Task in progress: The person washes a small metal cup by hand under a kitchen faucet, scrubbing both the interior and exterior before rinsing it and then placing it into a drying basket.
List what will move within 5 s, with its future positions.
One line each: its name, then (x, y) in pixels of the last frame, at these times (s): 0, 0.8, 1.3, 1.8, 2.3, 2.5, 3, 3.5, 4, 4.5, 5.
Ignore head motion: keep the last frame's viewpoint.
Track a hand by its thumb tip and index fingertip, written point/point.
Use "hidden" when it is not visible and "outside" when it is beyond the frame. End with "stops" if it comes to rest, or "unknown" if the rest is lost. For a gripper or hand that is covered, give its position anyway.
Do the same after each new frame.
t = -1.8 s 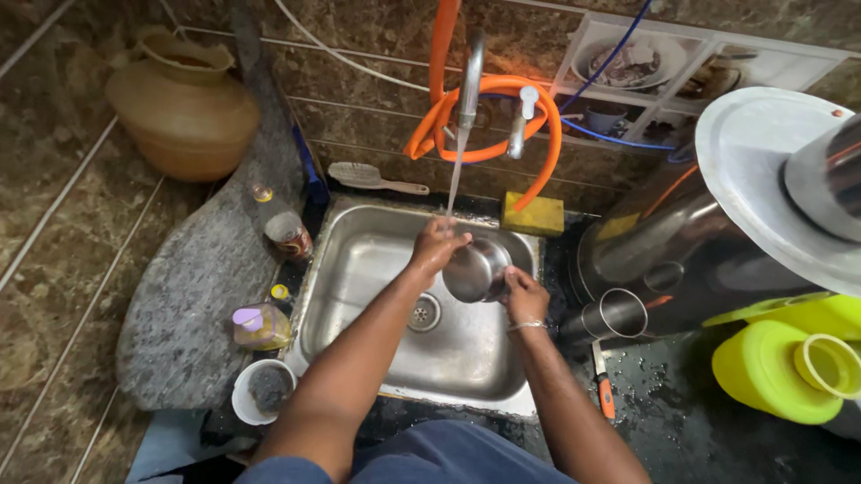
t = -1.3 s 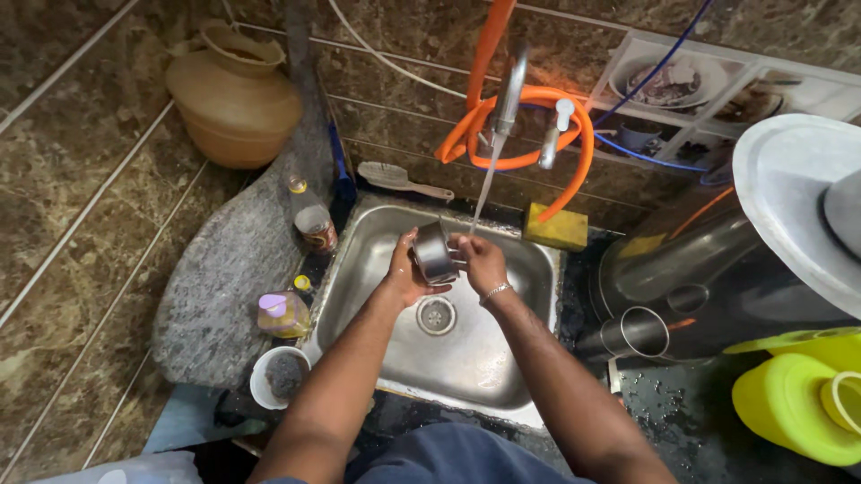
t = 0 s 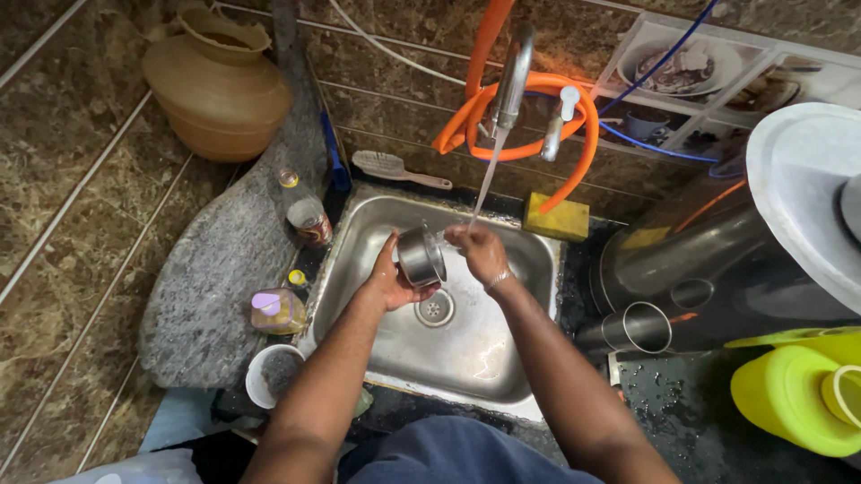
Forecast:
wide steel cup: (420, 255) (437, 258) (432, 260) (447, 262) (439, 271) (447, 278) (405, 275) (434, 266) (462, 262) (434, 240) (415, 219)
left hand: (391, 232)/(427, 257) (408, 234)/(447, 260) (403, 237)/(440, 254) (415, 241)/(434, 256) (420, 248)/(440, 265) (430, 256)/(437, 261) (413, 267)/(378, 246) (417, 248)/(442, 257) (441, 240)/(463, 248) (407, 229)/(432, 227) (383, 214)/(408, 207)
right hand: (456, 233)/(450, 236) (450, 287)/(453, 277) (447, 289)/(448, 271) (441, 296)/(448, 275) (443, 291)/(448, 285) (450, 276)/(445, 277) (458, 217)/(458, 227) (453, 253)/(453, 247) (495, 212)/(470, 213) (478, 204)/(457, 208) (470, 221)/(451, 221)

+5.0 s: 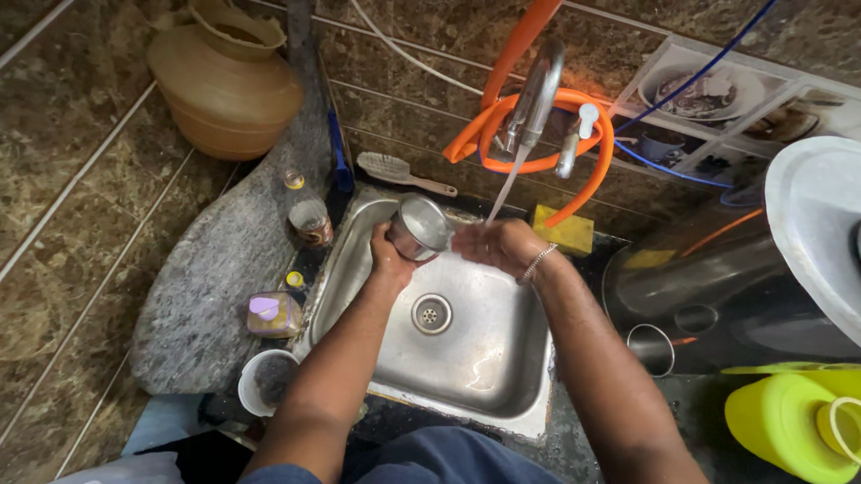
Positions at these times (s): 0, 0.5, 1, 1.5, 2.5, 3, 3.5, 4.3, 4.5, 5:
wide steel cup: (418, 229) (446, 261) (444, 257) (435, 259) (465, 282) (505, 282) (492, 311) (489, 304) (496, 302) (513, 360)
metal faucet handle: (500, 145) (500, 145) (500, 145) (500, 145) (500, 145) (506, 150) (558, 159) stops
left hand: (386, 222)/(412, 215) (414, 239)/(446, 248) (416, 242)/(434, 241) (402, 249)/(423, 252) (483, 223)/(484, 203) (507, 155)/(507, 140) (497, 319)/(475, 304) (493, 325)/(464, 309) (506, 343)/(469, 294) (525, 381)/(505, 351)
right hand: (477, 235)/(457, 233) (483, 216)/(463, 216) (494, 253)/(478, 258) (439, 304)/(459, 268) (474, 297)/(477, 306) (538, 296)/(500, 303) (535, 319)/(524, 327) (514, 334)/(525, 336) (517, 348)/(536, 314) (549, 396)/(530, 392)

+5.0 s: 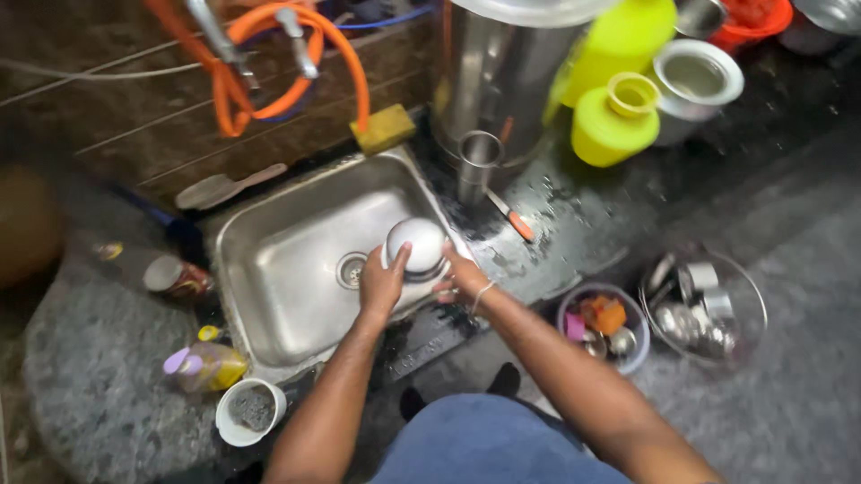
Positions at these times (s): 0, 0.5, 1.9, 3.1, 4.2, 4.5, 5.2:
wide steel cup: (417, 249) (610, 268) (693, 303) (803, 281) stops
small rimmed steel cup: (620, 343) (620, 343) (620, 343) (620, 343) (608, 326) (672, 329) (677, 330)
left hand: (409, 246)/(390, 244) (595, 265)/(579, 239) (665, 321)/(657, 287) (716, 331)/(716, 320) (635, 329)/(645, 323) (644, 316)/(639, 306) (629, 318)/(644, 303)
right hand: (448, 243)/(445, 256) (628, 294)/(624, 288) (639, 342)/(646, 342) (736, 338)/(737, 339) (653, 322)/(649, 324) (699, 326)/(694, 329) (707, 329)/(706, 332)

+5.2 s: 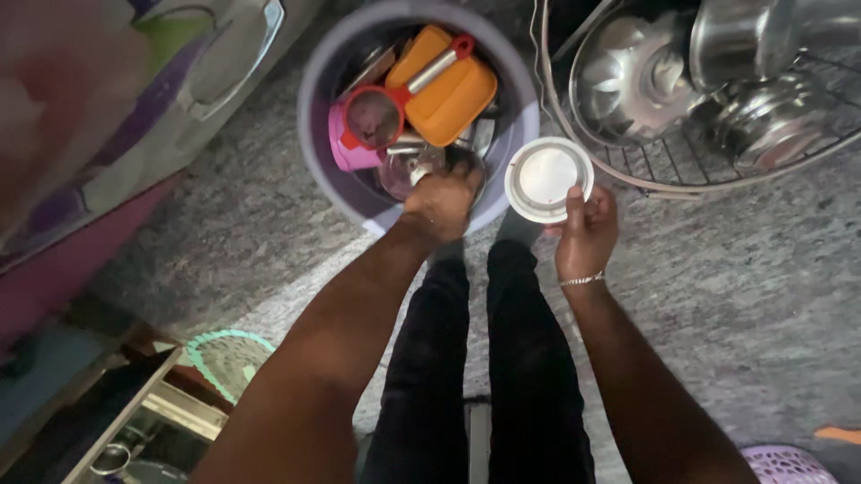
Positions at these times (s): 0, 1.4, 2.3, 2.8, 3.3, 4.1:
small rimmed steel cup: (549, 180) (418, 392) (105, 429) outside outside outside
small steel plates: (461, 167) outside outside outside outside outside
left hand: (459, 213)/(476, 174) outside outside outside outside outside
right hand: (576, 190)/(580, 186) (449, 377)/(457, 361) (140, 420)/(179, 387) outside outside outside

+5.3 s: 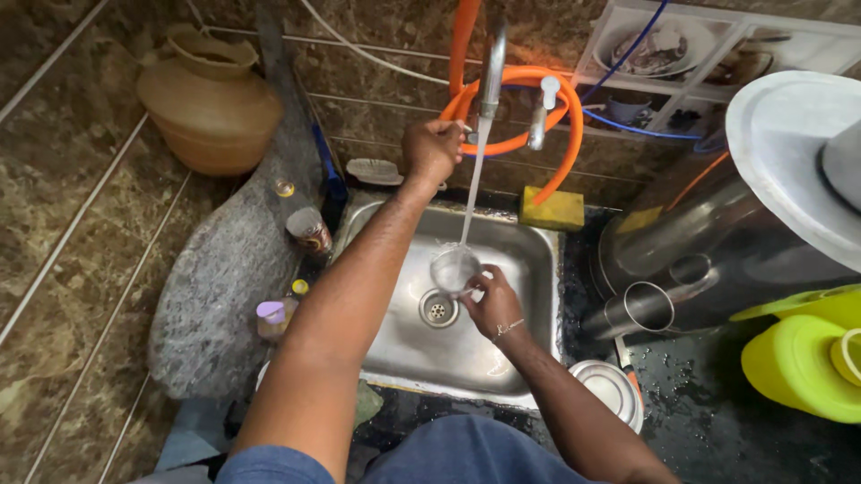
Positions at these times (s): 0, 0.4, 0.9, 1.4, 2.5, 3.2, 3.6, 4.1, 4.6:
small rimmed steel cup: (455, 270) (449, 287) (472, 264) (458, 271) (389, 288) (324, 267) (318, 276) (318, 284) (321, 274)
green scouring pad: (367, 402) (367, 402) (367, 402) (367, 402) (355, 399) (342, 340) (318, 347) hidden hidden
metal faucet handle: (467, 132) (465, 131) (469, 137) (481, 114) stops
left hand: (460, 122)/(464, 132) (456, 123)/(463, 131) (462, 128)/(467, 138) (474, 158)/(465, 129) (386, 287)/(384, 273) (312, 265)/(316, 253) (308, 272)/(312, 261) (306, 281)/(305, 268) (311, 272)/(314, 260)
right hand: (454, 295)/(470, 286) (457, 314)/(471, 302) (459, 280)/(475, 277) (472, 269)/(476, 283) (361, 430)/(361, 402) (346, 338)/(347, 334) (320, 349)/(318, 341) (290, 369)/(276, 354) (307, 381)/(304, 372)

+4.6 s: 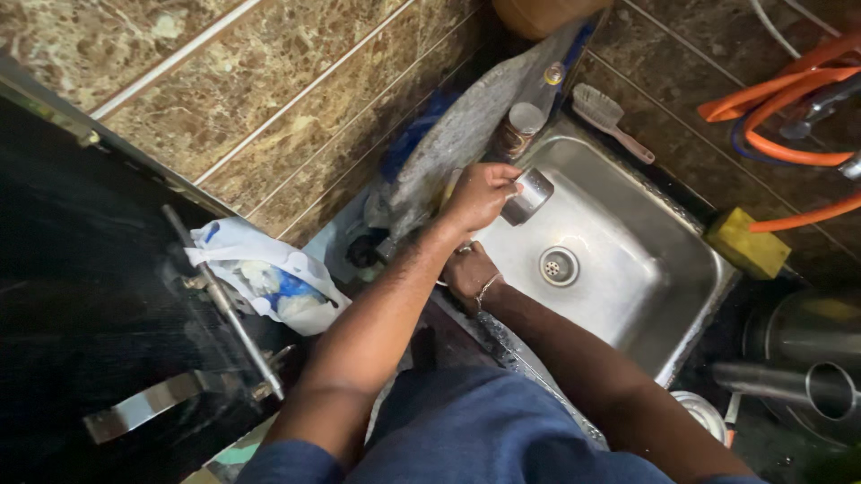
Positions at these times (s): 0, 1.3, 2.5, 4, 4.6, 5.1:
small rimmed steel cup: (526, 196) (575, 267) (640, 277) (639, 280) (636, 285) (645, 281)
green scouring pad: hidden (584, 278) (671, 278) hidden (715, 315) (727, 298)
left hand: (522, 189)/(527, 180) (585, 226)/(589, 252) (636, 249)/(651, 252) (652, 228)/(666, 285) (639, 243)/(659, 263) (650, 242)/(667, 259)
right hand: (443, 275)/(440, 265) (599, 282)/(608, 265) (692, 285)/(682, 256) (650, 320)/(679, 269) (709, 347)/(709, 275) (735, 348)/(705, 271)

